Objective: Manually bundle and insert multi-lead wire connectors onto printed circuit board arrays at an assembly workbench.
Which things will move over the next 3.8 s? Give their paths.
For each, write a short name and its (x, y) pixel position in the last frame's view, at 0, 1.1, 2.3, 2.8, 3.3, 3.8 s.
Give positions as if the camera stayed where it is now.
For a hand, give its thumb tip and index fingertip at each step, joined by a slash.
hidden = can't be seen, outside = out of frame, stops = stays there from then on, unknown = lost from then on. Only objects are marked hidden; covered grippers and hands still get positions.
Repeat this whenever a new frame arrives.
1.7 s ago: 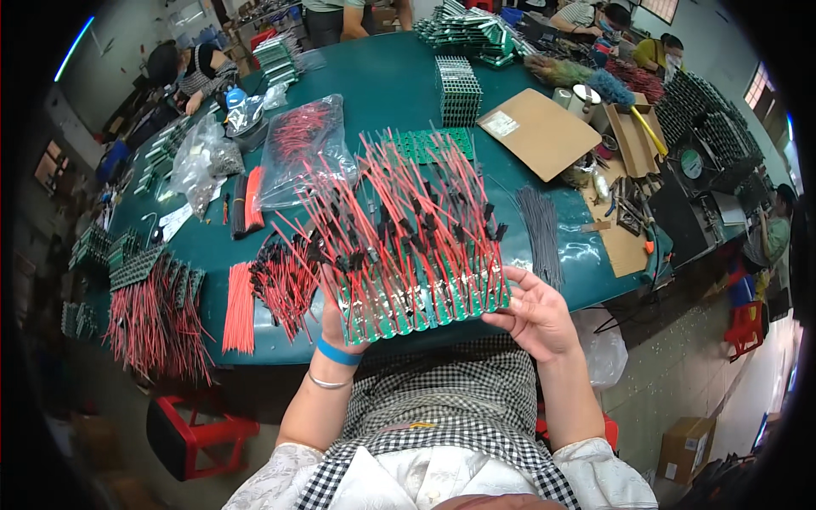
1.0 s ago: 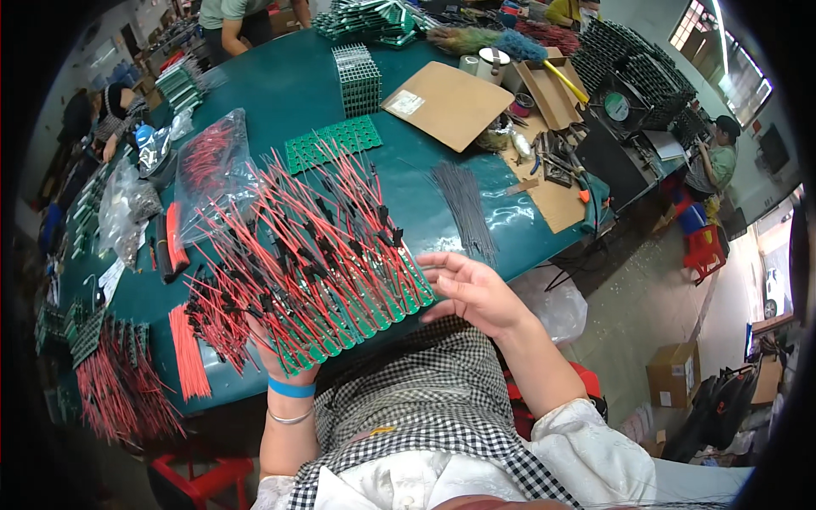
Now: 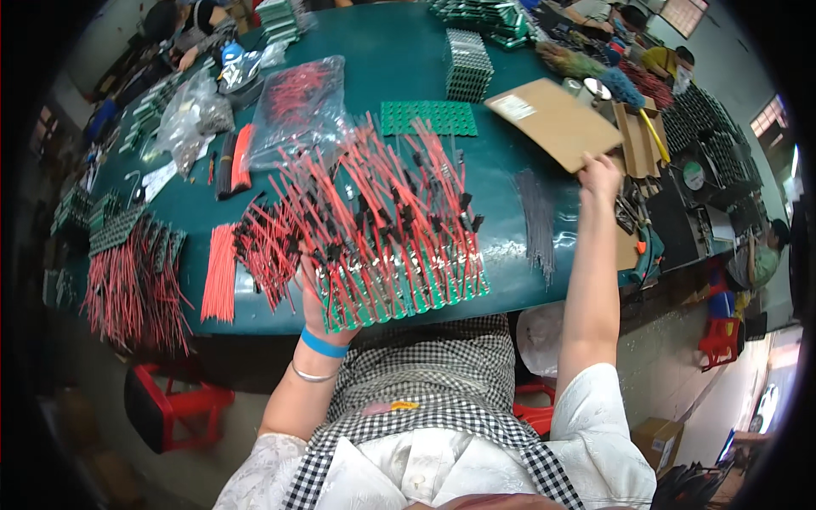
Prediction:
green circuit board array with red and black wires: (395, 261) hidden (425, 168) (392, 210) (401, 325) (391, 319)
brown cardboard sheet with label: (553, 122) (397, 247) (433, 265) (402, 258) (416, 364) (397, 343)
left hand: (301, 255)/(346, 220) (349, 249)/(376, 218) (371, 312)/(387, 270) (339, 320)/(356, 278) (355, 359)/(387, 344) (343, 349)/(379, 340)
right hand: (582, 152)/(590, 149) (506, 250)/(513, 216) (504, 287)/(492, 249) (467, 266)/(458, 227) (481, 334)/(461, 322) (476, 327)/(443, 320)

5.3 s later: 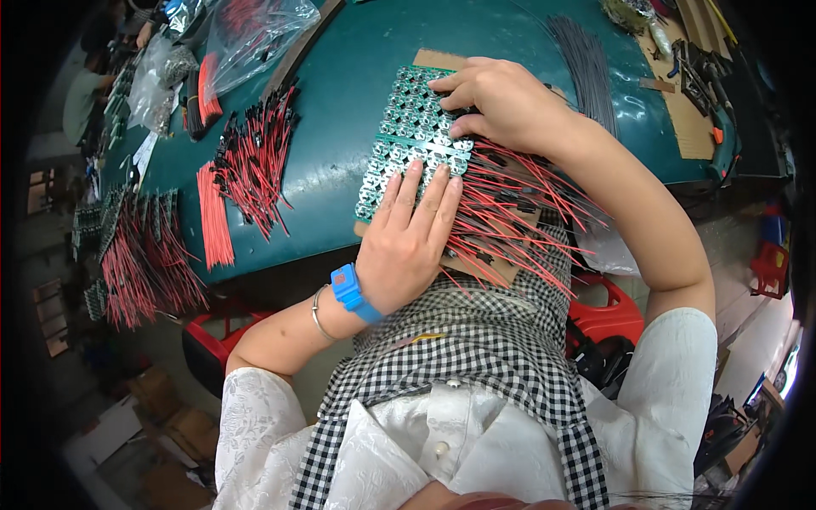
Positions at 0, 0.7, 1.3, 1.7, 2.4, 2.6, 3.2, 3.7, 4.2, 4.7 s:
green circuit board array with red and black wires: (427, 156) (441, 159) (444, 163) (448, 161) (441, 174) (434, 181) (419, 167) (425, 168) (421, 165) (427, 160)
brown cardboard sheet with label: (462, 172) (471, 173) (474, 169) (476, 170) (475, 170) (458, 165) (431, 141) (433, 141) (422, 141) (423, 136)
left hand: (444, 243)/(454, 178) (421, 190)/(449, 149) (423, 191)/(470, 118) (417, 193)/(463, 125) (439, 213)/(435, 137) (444, 211)/(413, 148) (460, 170)/(399, 155) (465, 173)/(401, 155) (473, 180)/(411, 158) (484, 185)/(420, 160)
right hand: (459, 129)/(449, 103) (465, 129)/(462, 109) (471, 124)/(431, 63) (573, 242)/(582, 222) (551, 202)/(542, 177) (542, 159)/(533, 145) (504, 70)/(502, 74) (532, 62)/(509, 57) outside (314, 67)/(293, 68)

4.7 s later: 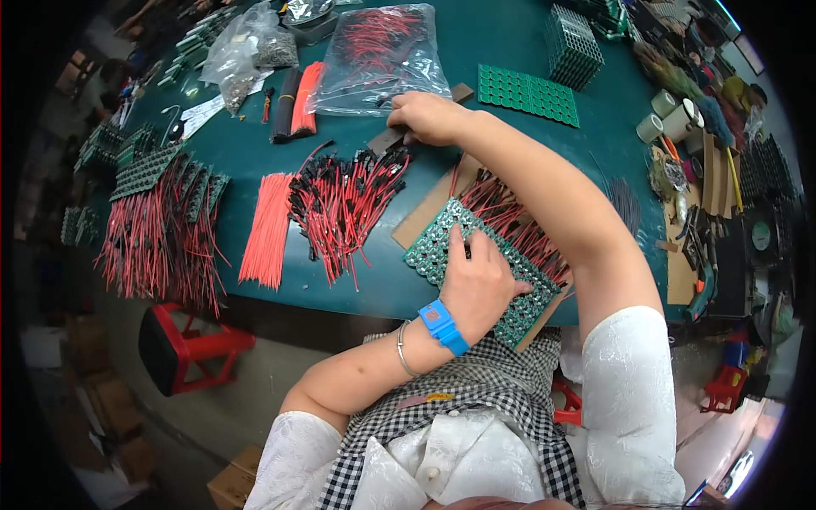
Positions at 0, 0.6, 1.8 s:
long dark metal bar: (418, 121) (496, 209) (529, 202)
left hand: (522, 292)/(484, 260) (520, 290)/(484, 250) (505, 275)/(474, 244)
right hand: (411, 137)/(391, 127) (519, 211)/(502, 190) (693, 236)/(689, 239)

